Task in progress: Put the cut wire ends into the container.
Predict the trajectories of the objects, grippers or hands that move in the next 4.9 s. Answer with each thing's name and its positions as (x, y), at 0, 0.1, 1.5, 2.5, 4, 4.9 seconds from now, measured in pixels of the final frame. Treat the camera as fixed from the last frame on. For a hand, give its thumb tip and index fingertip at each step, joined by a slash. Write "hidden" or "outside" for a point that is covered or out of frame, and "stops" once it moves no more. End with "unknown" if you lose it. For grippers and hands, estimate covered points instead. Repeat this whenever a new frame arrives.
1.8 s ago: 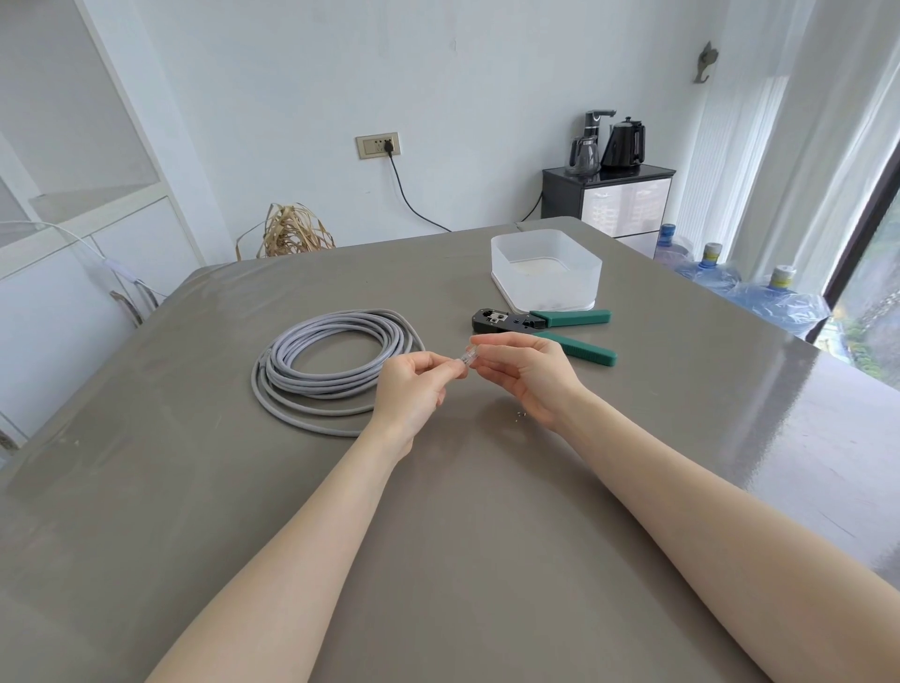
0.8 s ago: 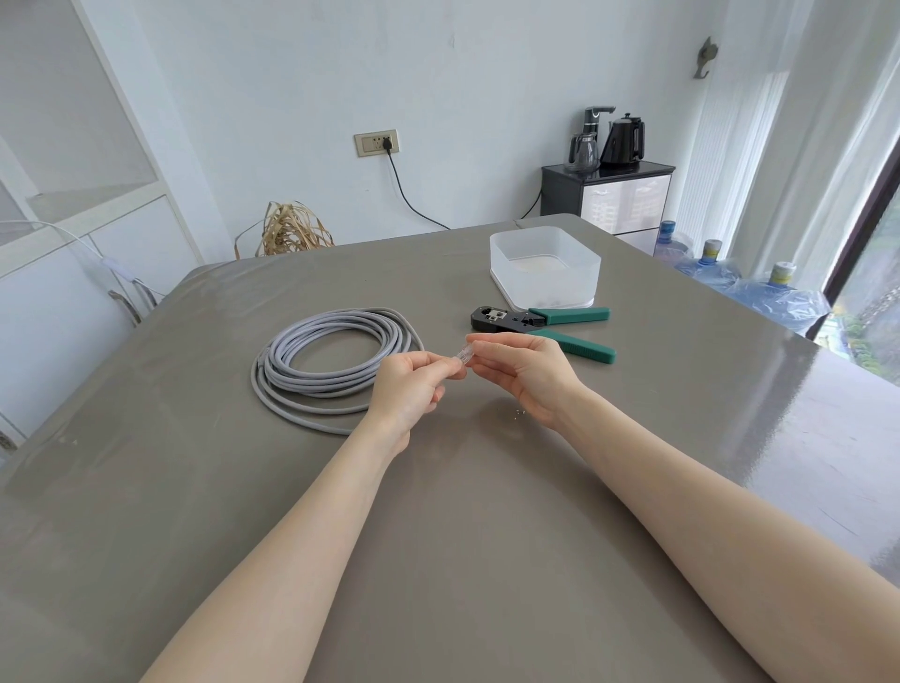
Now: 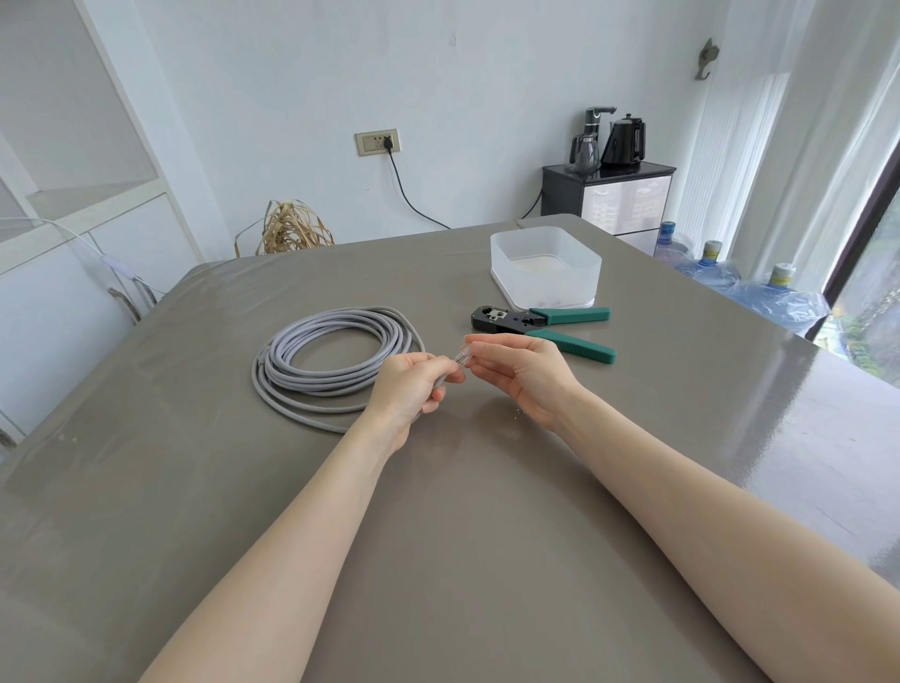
left hand: (456, 374)/(459, 382) (457, 373)/(459, 380) (452, 366)/(452, 358) (460, 362)/(467, 343) (470, 359)/(460, 336) (456, 347)/(455, 357)
right hand: (471, 350)/(465, 340) (471, 350)/(466, 341) (478, 347)/(475, 335) (476, 348)/(477, 340) (472, 337)/(478, 345) (525, 335)/(527, 312)

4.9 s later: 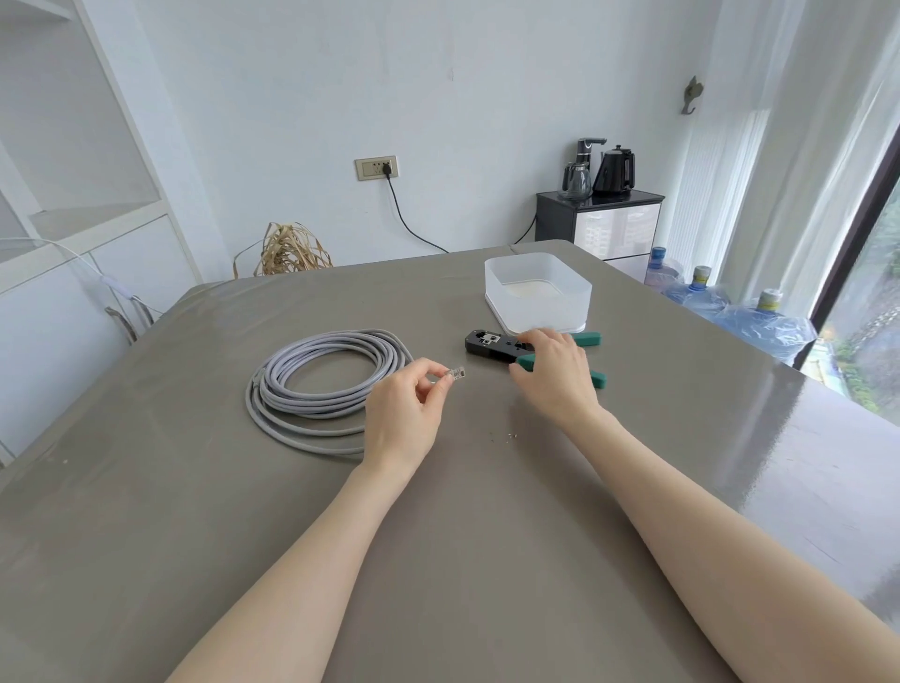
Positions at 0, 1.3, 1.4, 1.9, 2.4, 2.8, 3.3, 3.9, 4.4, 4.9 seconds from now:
clear RJ45 connector: (457, 373) (453, 375) (453, 374) (433, 354) (414, 324) (411, 294) (423, 274) stops
green-handled crimping tool: (522, 351) (508, 363) (509, 362) (478, 317) (471, 319) (476, 314) (475, 314) (472, 318) (476, 317) (481, 316)
left hand: (449, 372)/(448, 381) (443, 374)/(443, 385) (443, 374)/(443, 386) (424, 357)/(425, 365) (407, 329)/(405, 337) (403, 295)/(403, 305) (412, 276)/(412, 289) (418, 275)/(413, 285) (419, 281)/(419, 279) (417, 279)/(426, 274)
right hand: (517, 359)/(519, 337) (503, 375)/(537, 373) (505, 375)/(535, 377) (478, 328)/(513, 357) (467, 323)/(490, 351) (476, 346)/(499, 356) (477, 349)/(486, 352) (479, 353)/(477, 329) (485, 358)/(474, 348) (493, 367)/(488, 359)

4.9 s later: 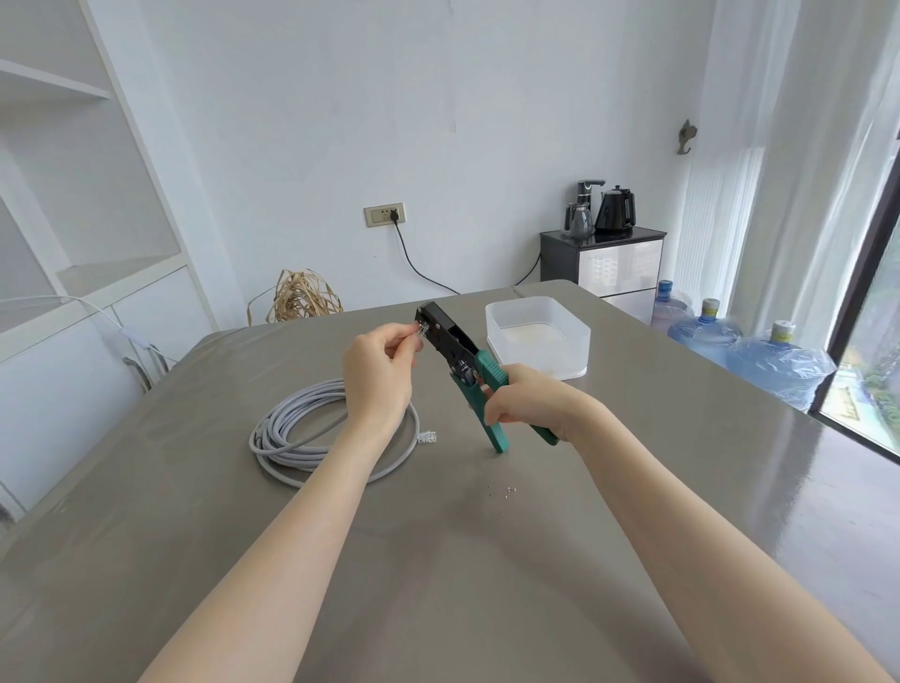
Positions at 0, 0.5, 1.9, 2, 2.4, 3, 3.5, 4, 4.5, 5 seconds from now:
coiled gray network cable: (325, 435) (320, 436) (310, 439) (309, 439) (307, 438) (306, 439) (308, 439) (307, 438) (317, 437) (323, 441)
clear RJ45 connector: (422, 328) (398, 345) hidden hidden hidden hidden hidden hidden (410, 401) (434, 433)
green-handled crimping tool: (475, 369) (452, 385) (445, 401) (445, 401) (443, 405) (445, 407) (448, 407) (446, 409) (470, 398) (494, 409)
left hand: (413, 333)/(421, 329) (388, 352)/(399, 349) (387, 379)/(385, 377) (385, 382)/(385, 383) (380, 391)/(378, 397) (383, 398)/(382, 404) (383, 401)/(384, 406) (386, 401)/(382, 407) (400, 410)/(398, 415) (427, 438)/(422, 439)
right hand: (490, 419)/(485, 410) (468, 434)/(471, 422) (490, 428)/(470, 407) (488, 429)/(470, 407) (483, 430)/(468, 409) (468, 433)/(452, 402) (475, 434)/(446, 402) (472, 435)/(446, 404) (478, 427)/(480, 391) (490, 441)/(512, 406)

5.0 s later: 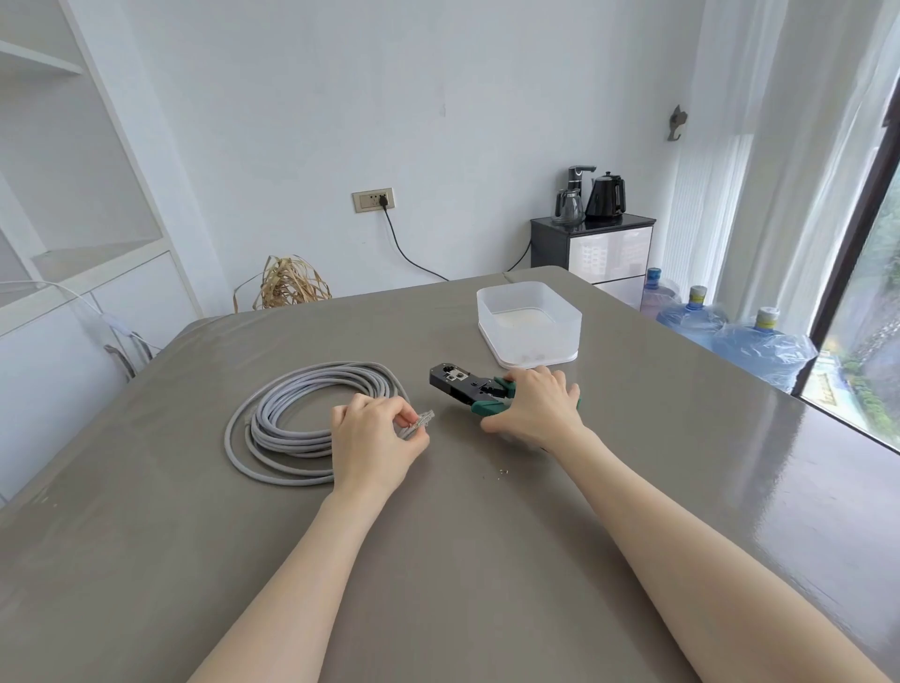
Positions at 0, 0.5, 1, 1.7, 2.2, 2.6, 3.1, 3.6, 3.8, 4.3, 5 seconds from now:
left hand: (419, 422)/(414, 422) (422, 429)/(418, 428) (426, 415)/(421, 417) (491, 476)/(477, 461) (501, 472)/(479, 465) (485, 476)/(480, 459) (475, 478)/(487, 453) (477, 476)/(493, 456) (473, 476)/(489, 465) (478, 475)/(477, 478) (489, 452)/(482, 454)
right hand: (483, 425)/(504, 390) (472, 420)/(503, 387) (471, 403)/(494, 370) (483, 412)/(474, 400) (490, 413)/(479, 415) (507, 448)/(492, 456) (529, 464)/(500, 462) (516, 469)/(500, 477) (508, 463)/(496, 476) (509, 458)/(506, 464) (495, 460)/(494, 470)

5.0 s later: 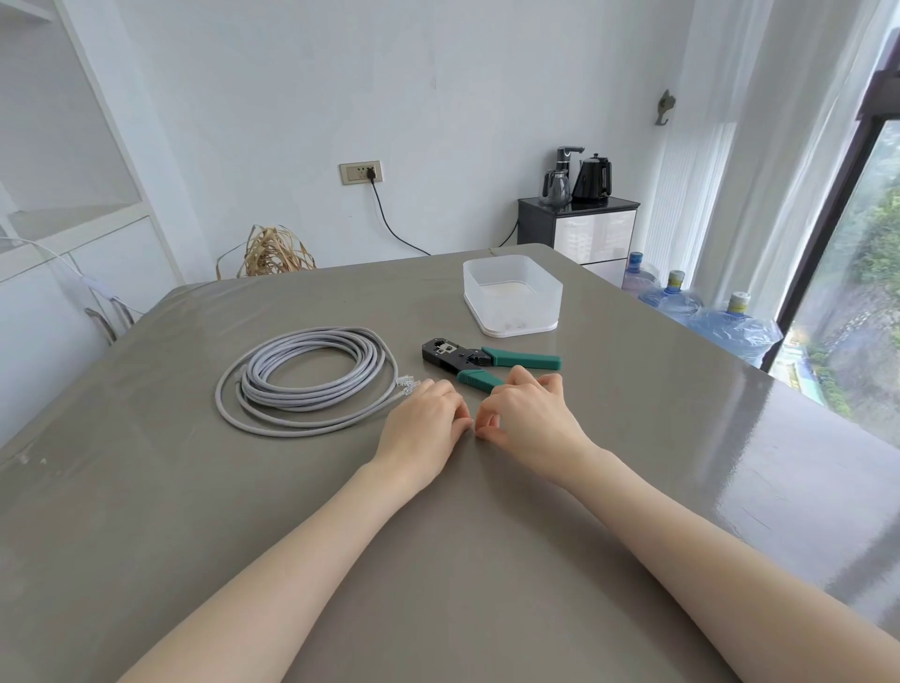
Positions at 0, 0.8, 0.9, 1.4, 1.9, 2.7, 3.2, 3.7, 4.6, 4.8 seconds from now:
tiny cut wire ends: (475, 430) (480, 414) (482, 415) (483, 415) hidden hidden hidden hidden (505, 269) (508, 272)
left hand: (472, 407)/(465, 410) (470, 417)/(466, 419) (471, 419)/(465, 421) (479, 414)/(471, 415) (463, 413)/(461, 421) (462, 400)/(461, 408) (461, 403)/(459, 410) (466, 377)/(465, 385) (500, 263)/(502, 271) (506, 275)/(502, 273)
right hand: (477, 414)/(476, 423) (482, 397)/(484, 403) (485, 397)/(485, 403) (488, 396)/(490, 403) (489, 394)/(489, 400) (501, 394)/(499, 403) (501, 405)/(497, 411) (506, 363)/(504, 373) (518, 262)/(512, 269) (521, 270)/(513, 272)

